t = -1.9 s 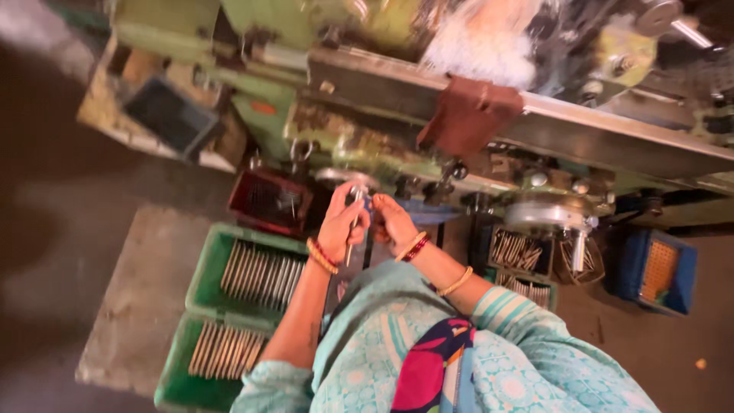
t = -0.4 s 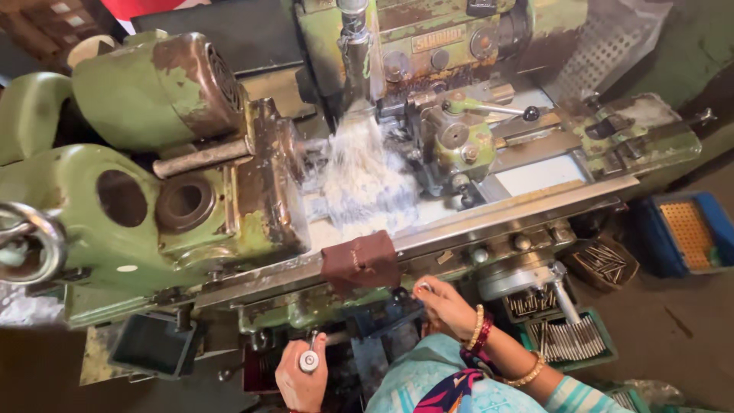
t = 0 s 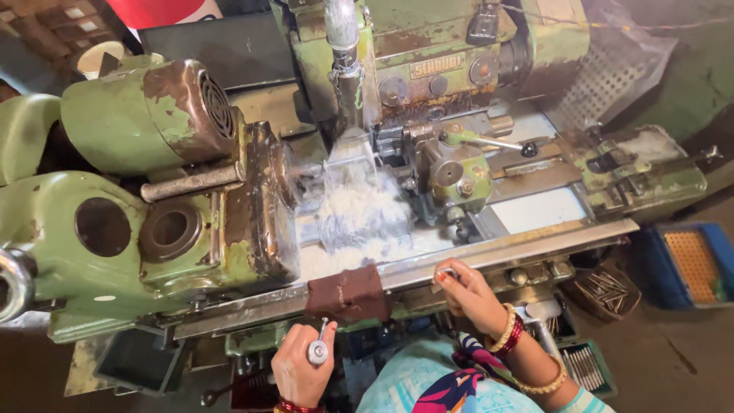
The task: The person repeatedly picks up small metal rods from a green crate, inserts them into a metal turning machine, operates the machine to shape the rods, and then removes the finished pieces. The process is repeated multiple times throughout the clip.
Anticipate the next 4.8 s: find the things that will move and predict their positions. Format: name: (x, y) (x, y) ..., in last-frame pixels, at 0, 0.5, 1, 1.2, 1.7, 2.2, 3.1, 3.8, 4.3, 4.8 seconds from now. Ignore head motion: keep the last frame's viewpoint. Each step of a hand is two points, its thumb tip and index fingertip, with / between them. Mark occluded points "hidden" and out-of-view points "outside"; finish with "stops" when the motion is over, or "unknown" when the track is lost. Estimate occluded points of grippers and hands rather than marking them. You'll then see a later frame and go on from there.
steel rod: hidden (352, 184) (377, 177) (379, 175) (376, 167) (377, 167) (376, 167) (368, 165) (359, 164) (360, 159)
round metal drive dog: (318, 350) (310, 151) (346, 161) (347, 157) (344, 156) (345, 155) (344, 155) (339, 161) (334, 163) (333, 164)
left hand: (333, 324)/(315, 344) (328, 133)/(336, 149) (347, 148)/(354, 150) (349, 146)/(353, 146) (349, 143)/(353, 146) (349, 143)/(353, 144) (349, 144)/(352, 144) (340, 147)/(345, 152) (336, 151)/(342, 154) (332, 148)/(342, 150)
right hand: (441, 277)/(439, 283) (520, 140)/(521, 138) (519, 142)/(516, 137) (519, 143)/(517, 138) (519, 142)/(518, 139) (523, 145)/(520, 138) (523, 144)/(520, 139) (523, 152)/(524, 146) (529, 139)/(525, 132) (527, 142)/(523, 138)

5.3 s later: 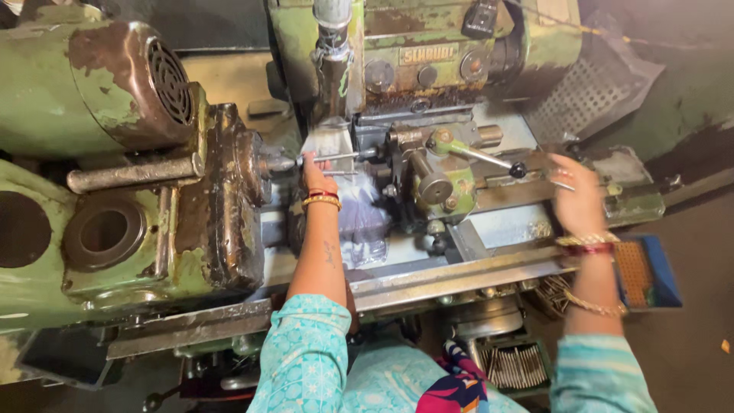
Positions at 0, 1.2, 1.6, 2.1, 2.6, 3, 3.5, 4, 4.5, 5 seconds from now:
steel rod: (337, 173) outside outside outside outside outside outside hidden hidden hidden
round metal drive dog: hidden outside outside outside (286, 384) (332, 371) (320, 386) (323, 381) (321, 371) outside
small hex key: (562, 185) hidden outside hidden hidden hidden hidden hidden hidden hidden
left hand: (299, 141)/(311, 140) (201, 412)/(192, 406) outside outside outside outside outside outside outside outside
right hand: (562, 181)/(554, 162) (304, 385)/(308, 379) outside outside (301, 363)/(303, 375) (349, 353)/(348, 365) (337, 368)/(337, 380) (342, 365)/(342, 377) (341, 359)/(344, 369) (297, 395)/(301, 404)

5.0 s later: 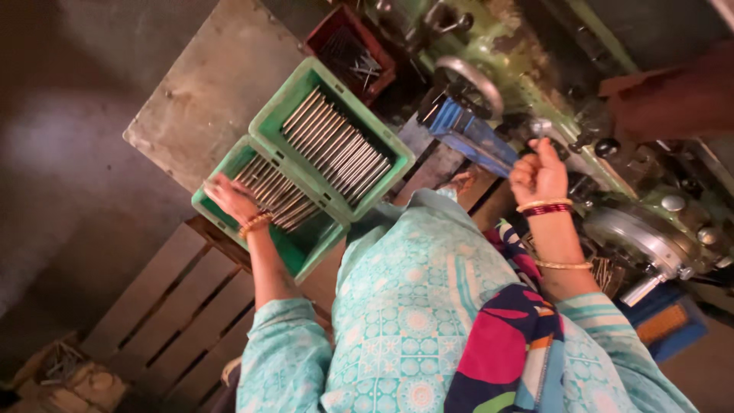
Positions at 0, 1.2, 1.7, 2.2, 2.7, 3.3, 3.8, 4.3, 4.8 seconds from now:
steel rod: (216, 186) (460, 147) (490, 152) (511, 135) hidden hidden outside outside outside
round metal drive dog: (540, 128) (499, 109) (499, 155) (527, 210) outside outside outside stops
left hand: (219, 167)/(216, 165) (484, 115)/(494, 96) (489, 168)/(495, 163) (539, 196)/(524, 192) outside outside outside outside outside
right hand: (546, 127)/(535, 137) (511, 114)/(500, 120) (503, 144)/(497, 160) (482, 179)/(492, 212) outside outside outside outside outside

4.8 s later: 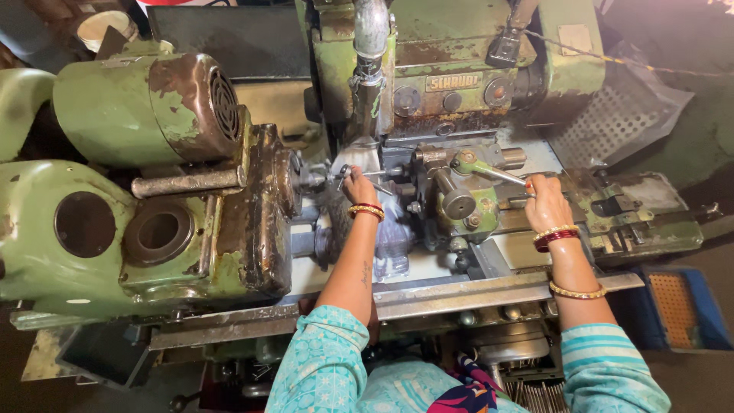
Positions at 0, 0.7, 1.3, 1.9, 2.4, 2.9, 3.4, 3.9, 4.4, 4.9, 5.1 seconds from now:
steel rod: (367, 173) (370, 202) (364, 190) (359, 190) (324, 263) (280, 356) outside outside outside outside outside
steel rod: (376, 188) (368, 184) (361, 177) (356, 173) (356, 173) (356, 173) hidden hidden hidden hidden hidden
round metal drive dog: (330, 177) hidden hidden hidden hidden (132, 407) outside outside outside (334, 410) (341, 409)
round metal drive dog: (346, 171) (339, 177) (331, 177) (330, 177) (330, 177) hidden hidden hidden hidden hidden hidden
small hex key: hidden hidden hidden (636, 219) (509, 295) (377, 374) outside hidden hidden hidden hidden
left hand: (353, 161)/(360, 162) (343, 160)/(347, 162) (331, 160)/(342, 160) (331, 159)/(342, 162) (401, 188)/(374, 170) (146, 380)/(133, 393) outside outside outside outside outside
right hand: (533, 194)/(529, 181) (531, 189)/(528, 182) (536, 180)/(529, 177) (633, 219)/(625, 194) (552, 293)/(550, 292) (407, 360)/(405, 355) outside outside outside (353, 389)/(353, 398) (363, 389)/(362, 399)

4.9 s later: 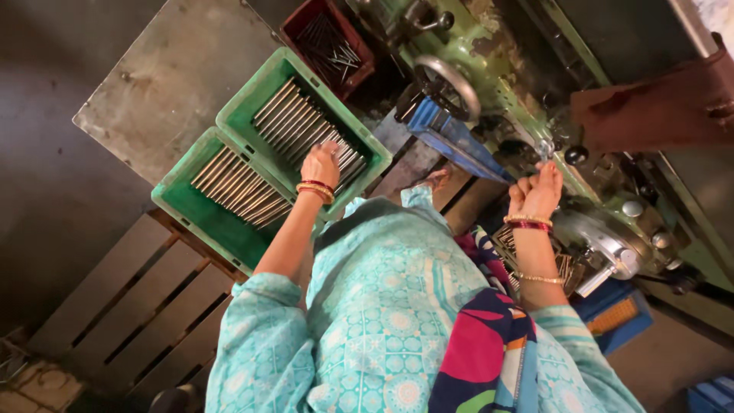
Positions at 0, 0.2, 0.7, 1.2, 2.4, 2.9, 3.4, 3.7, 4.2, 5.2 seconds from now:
steel rod: hidden hidden hidden hidden (420, 154) (414, 104) hidden hidden hidden outside
round metal drive dog: (545, 150) (536, 155) (545, 137) (537, 128) (457, 112) (464, 126) (429, 118) (417, 105) (651, 113) outside
small hex key: hidden hidden hidden hidden hidden hidden (505, 156) (578, 174) (711, 187) hidden
left hand: (336, 153)/(337, 148) (339, 166)/(340, 168) (242, 163)/(241, 167) (285, 202)/(280, 207) (452, 111)/(458, 103) (481, 128)/(462, 122) (458, 113)/(429, 118) (447, 99)/(421, 107) (692, 106)/(664, 103) outside
right hand: (555, 153)/(544, 159) (551, 161)/(537, 166) (556, 147)/(542, 154) (550, 140)/(537, 148) (483, 121)/(473, 131) (471, 123)/(452, 158) (499, 145)/(496, 149) (570, 164)/(559, 164) (712, 194)/(705, 185) outside

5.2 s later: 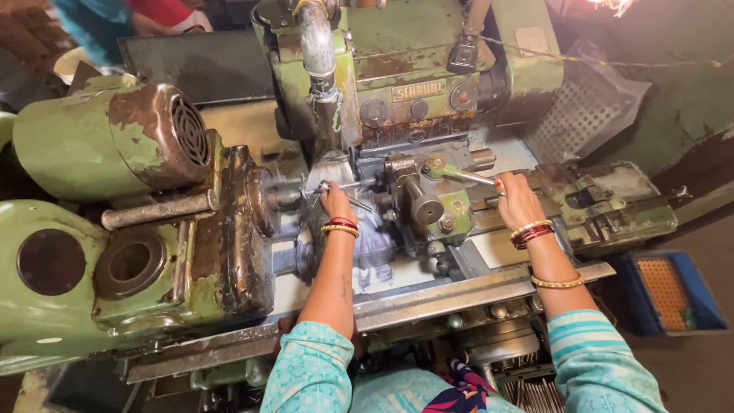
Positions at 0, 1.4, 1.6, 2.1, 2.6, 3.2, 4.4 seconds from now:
steel rod: (349, 186) (349, 186) (349, 186) (349, 186) (358, 210) (345, 199) hidden
steel rod: (356, 203) (358, 199) (355, 199) (353, 195) (351, 201) (335, 189) (337, 197)
round metal drive dog: (325, 187) (322, 186) (320, 186) (322, 183) (321, 193) (307, 193) (306, 202)
round metal drive dog: (307, 192) (307, 192) (307, 192) (307, 192) hidden hidden (299, 229)
left hand: (328, 173)/(333, 177) (325, 174)/(330, 174) (325, 174)/(329, 174) (330, 171)/(335, 176) (326, 179)/(333, 186) (307, 174)/(318, 176) (280, 259)/(277, 256)
right hand: (503, 187)/(500, 182) (507, 187)/(503, 181) (506, 185)/(502, 180) (506, 181)/(499, 181) (506, 177)/(505, 172) (507, 180)/(506, 179) (532, 320)/(535, 303)

